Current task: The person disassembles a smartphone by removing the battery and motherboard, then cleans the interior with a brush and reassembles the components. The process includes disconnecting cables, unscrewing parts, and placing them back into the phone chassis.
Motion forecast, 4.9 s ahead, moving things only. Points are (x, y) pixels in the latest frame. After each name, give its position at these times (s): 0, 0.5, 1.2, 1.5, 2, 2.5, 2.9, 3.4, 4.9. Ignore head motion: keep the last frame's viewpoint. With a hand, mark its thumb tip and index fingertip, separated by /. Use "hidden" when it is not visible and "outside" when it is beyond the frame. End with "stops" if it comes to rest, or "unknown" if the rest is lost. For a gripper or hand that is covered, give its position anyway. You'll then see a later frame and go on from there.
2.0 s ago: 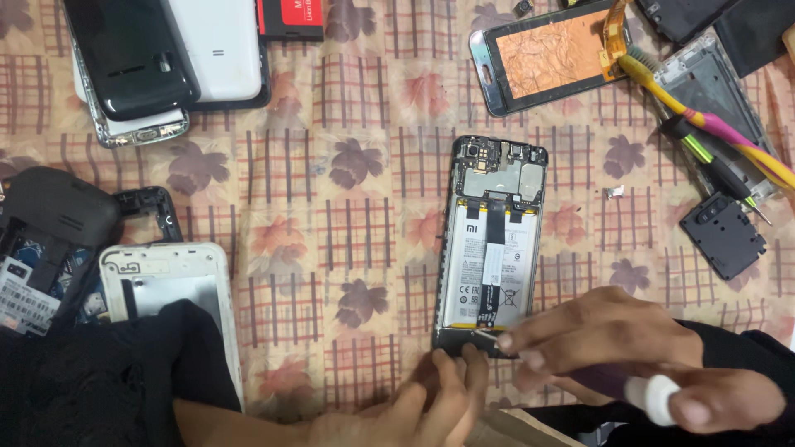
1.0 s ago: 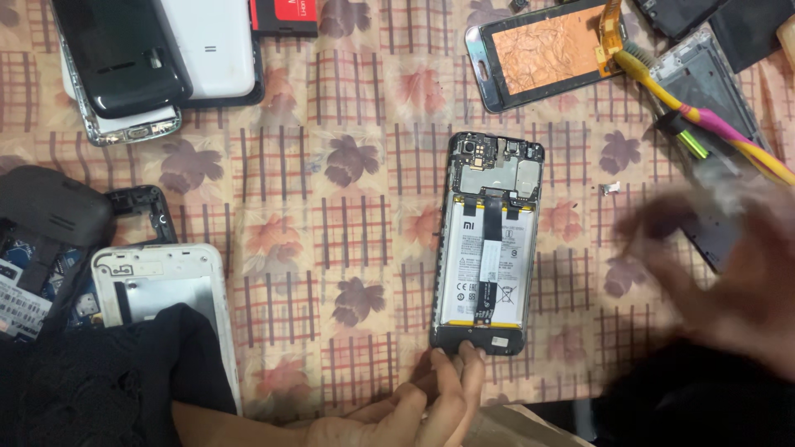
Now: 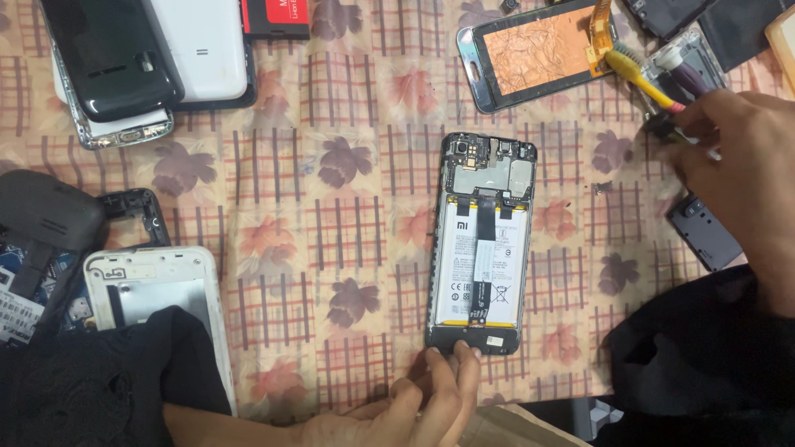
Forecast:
green and black screwdriver: (677, 134) (647, 344) (569, 384) (567, 382) (548, 387) (550, 377) (550, 384) (545, 389) (564, 381)
left hand: (424, 352)/(454, 351) (421, 350)/(451, 349) (425, 349)/(449, 345) (427, 354)/(446, 348) (428, 363)/(440, 352) (446, 401)/(451, 377) (406, 219)/(429, 211) (429, 217)/(421, 195) (431, 236)/(426, 217)
right hand: (670, 155)/(689, 124) (707, 371)/(639, 314) (685, 415)/(628, 396) (648, 436)/(639, 412) (572, 417)/(530, 370) (626, 416)/(511, 353) (629, 432)/(520, 353) (633, 413)/(526, 359) (635, 417)/(522, 352)

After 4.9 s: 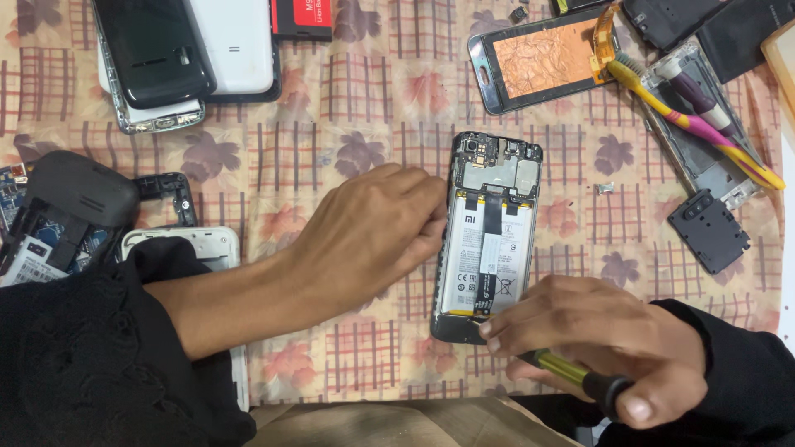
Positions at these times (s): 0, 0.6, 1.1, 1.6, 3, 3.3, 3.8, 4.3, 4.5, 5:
green and black screwdriver: (554, 364) (644, 354) (647, 369) (640, 387) (633, 379) (634, 382) (630, 386) (625, 386) (601, 385) (583, 386)
left hand: (432, 233)/(427, 215) (470, 309)/(466, 288) (477, 313)/(466, 294) (474, 318)/(472, 300) (473, 320)/(493, 297) (473, 323)/(491, 296) (475, 324)/(494, 297) (482, 329)/(504, 284) (484, 297)/(493, 260) (475, 291)/(487, 258)
right hand: (623, 402)/(518, 345) (570, 348)/(588, 327) (582, 359)/(591, 331) (648, 376)/(593, 357) (597, 374)/(594, 342) (607, 373)/(597, 341) (607, 376)/(600, 351) (609, 377)/(587, 348) (602, 384)/(556, 352) (615, 385)/(564, 359)

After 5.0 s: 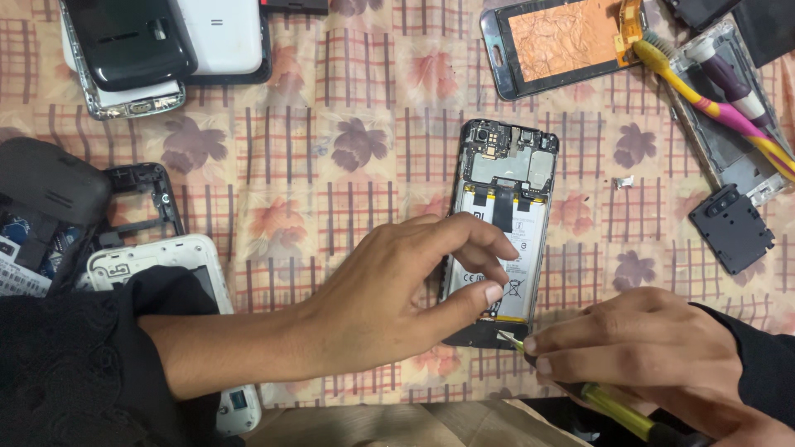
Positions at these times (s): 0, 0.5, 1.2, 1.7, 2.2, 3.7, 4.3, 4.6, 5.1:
green and black screwdriver: (596, 396) (584, 399) (589, 376) (582, 406) (579, 402) (590, 361) (650, 391) (640, 400) (648, 413)
left hand: (488, 295)/(501, 259) (446, 234)/(464, 221) (433, 215)/(430, 197) (423, 212)/(445, 198) (398, 227)/(430, 210) (465, 316)/(482, 303) (481, 317)/(491, 303) stops
right hand: (632, 396)/(578, 366) (571, 417)/(559, 364) (684, 414)/(572, 373) (638, 410)/(560, 377) (695, 424)/(547, 384) (682, 386)/(563, 347) (602, 399)/(610, 353) (594, 401)/(605, 363) (634, 412)/(609, 377)

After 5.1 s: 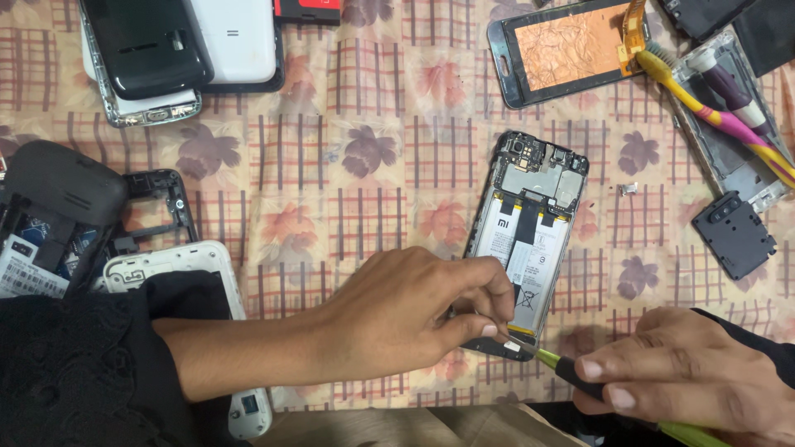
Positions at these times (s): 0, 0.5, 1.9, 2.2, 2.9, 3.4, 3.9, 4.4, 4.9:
green and black screwdriver: (658, 425) (628, 402) (576, 407) (566, 404) (588, 412) (571, 412) (577, 421) (524, 414) (586, 393)
left hand: (491, 328)/(497, 314) (490, 326)/(501, 313) (482, 306)/(501, 284) (477, 312)/(498, 288) (481, 311)/(503, 284) (479, 315)/(500, 286) (472, 345)/(506, 304) (425, 338)/(520, 308) (449, 354)/(506, 285)
right hand: (645, 423)/(620, 387) (634, 417)/(639, 406) (590, 433)/(578, 417) (584, 423)/(564, 403) (562, 412)/(548, 370) (545, 439)/(531, 373) (578, 423)/(538, 389) outside/(571, 427) (650, 406)/(561, 367)

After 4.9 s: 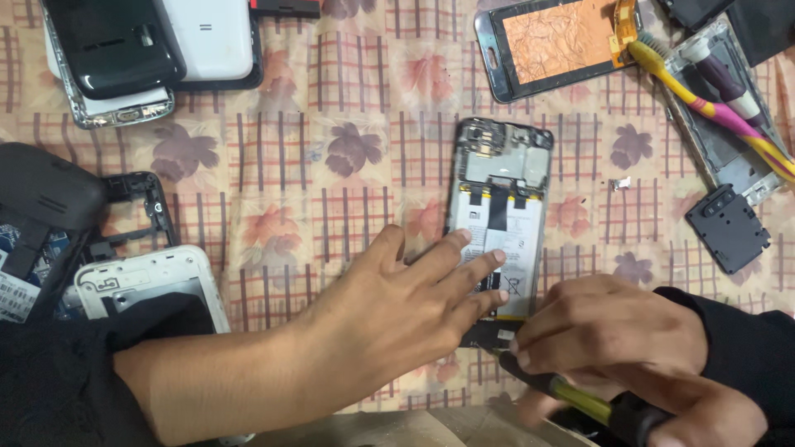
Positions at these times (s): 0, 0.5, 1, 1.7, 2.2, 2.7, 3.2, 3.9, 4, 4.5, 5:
green and black screwdriver: (569, 394) (566, 390) (570, 398) (551, 412) (565, 388) (602, 347) (647, 173) (616, 239) (602, 241) (569, 236) (628, 239)
opened smartphone chassis: (497, 233) (492, 227) (489, 228) (486, 226) (487, 229) (489, 227) (490, 230) (487, 227) stops
left hand: (437, 355)/(492, 284) (449, 357)/(486, 278) (444, 357)/(486, 281) (444, 361)/(491, 281) (448, 365)/(491, 281) (448, 365)/(488, 280) (445, 357)/(494, 284) (454, 361)/(522, 251) (446, 352)/(491, 199) (439, 357)/(459, 184) (439, 354)/(460, 183)
right hand: (632, 405)/(544, 368) (607, 414)/(560, 391) (571, 408)/(541, 370) (587, 433)/(538, 381) (546, 424)/(567, 362) (594, 360)/(638, 325) (659, 162)/(625, 167) (591, 233)/(538, 208) (576, 235)/(532, 210) (540, 233)/(532, 239) (607, 228)/(572, 229)

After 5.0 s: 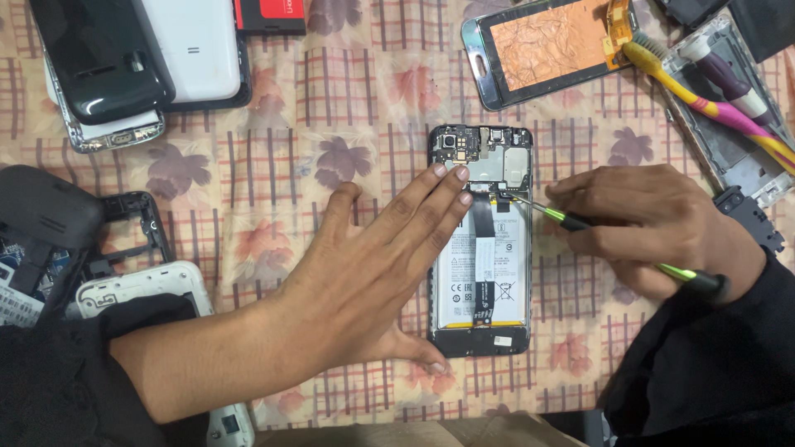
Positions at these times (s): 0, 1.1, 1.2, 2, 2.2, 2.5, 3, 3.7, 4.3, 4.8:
green and black screwdriver: (626, 250) (639, 260) (667, 237) (626, 256) (639, 241) (643, 234) (573, 240) (653, 267) (727, 260) (611, 275)
phone motherboard: (484, 159) (484, 159) (484, 159) (514, 224) (480, 228) (432, 196) (355, 160) (351, 175) stops
white Mi battery: (482, 262) (482, 262) (482, 262) (482, 262) (482, 262) (482, 262) (482, 262) (504, 286) (410, 94) (401, 89)
left hand: (440, 368)/(456, 198) (444, 375)/(463, 198) (446, 376)/(464, 199) (457, 391)/(516, 235) (461, 271)/(484, 227) (404, 183)/(439, 169) (424, 268)/(435, 185) (454, 282)/(475, 235) (354, 100)/(348, 54) (411, 184)/(433, 154)
right hand: (605, 239)/(570, 241) (612, 254)/(584, 242) (603, 214)/(599, 208) (563, 235)/(606, 235) (576, 226)/(615, 221) (581, 199)/(602, 199) (528, 227)/(540, 208) (592, 269)/(617, 256) (633, 246)/(649, 220) (575, 315)/(654, 212)

